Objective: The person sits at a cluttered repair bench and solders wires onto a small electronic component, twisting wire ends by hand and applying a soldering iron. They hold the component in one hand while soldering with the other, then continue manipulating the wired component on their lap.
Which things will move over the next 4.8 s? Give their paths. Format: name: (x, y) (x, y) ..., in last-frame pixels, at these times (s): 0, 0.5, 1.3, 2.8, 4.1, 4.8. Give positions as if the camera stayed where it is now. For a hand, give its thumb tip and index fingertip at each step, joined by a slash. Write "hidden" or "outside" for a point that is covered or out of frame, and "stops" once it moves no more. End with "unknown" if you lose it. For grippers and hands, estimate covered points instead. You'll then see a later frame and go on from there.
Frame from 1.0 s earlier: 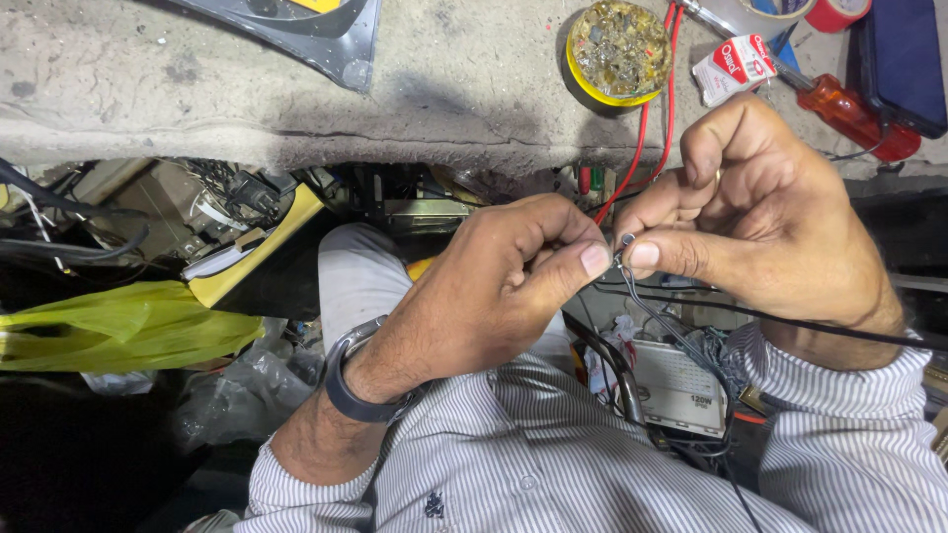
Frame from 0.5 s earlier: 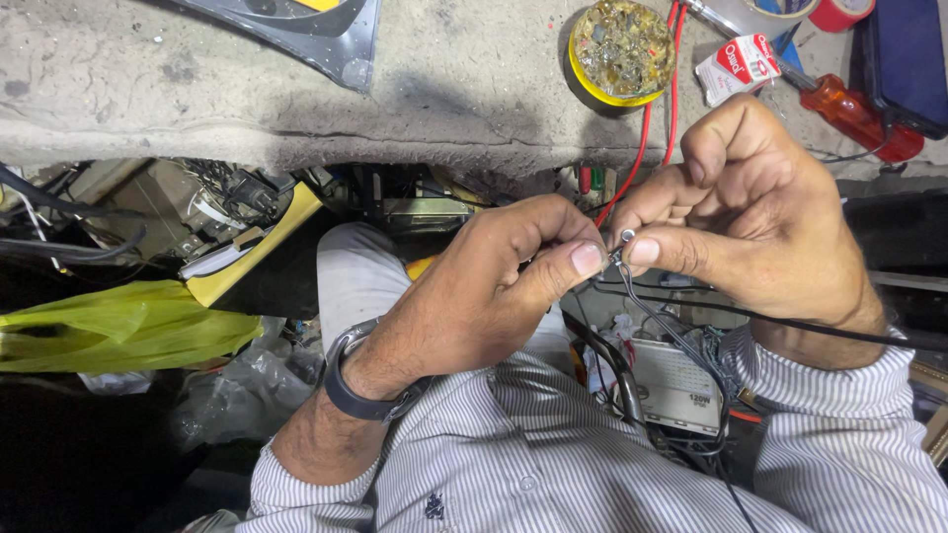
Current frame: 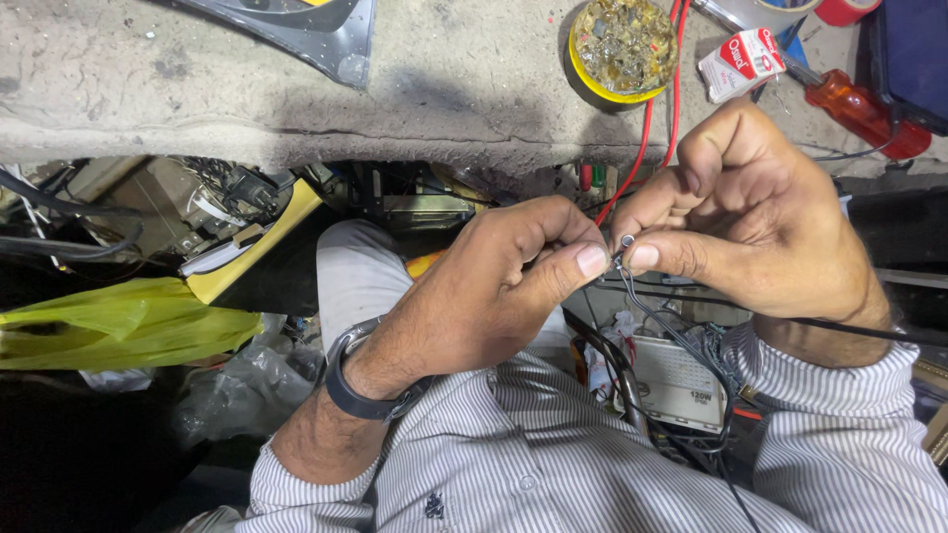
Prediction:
small electronic component with black wires: (622, 252) (624, 253) (624, 256) (607, 225) (602, 221) (609, 217)
left hand: (602, 261)/(593, 258) (608, 262)/(596, 262) (607, 264)/(595, 269) (587, 236)/(584, 241) (584, 230)/(582, 239) (586, 224)/(591, 234)
right hand: (652, 244)/(704, 188) (646, 253)/(698, 192) (650, 245)/(678, 180) (623, 219)/(640, 182) (621, 216)/(662, 162) (628, 210)/(664, 155)

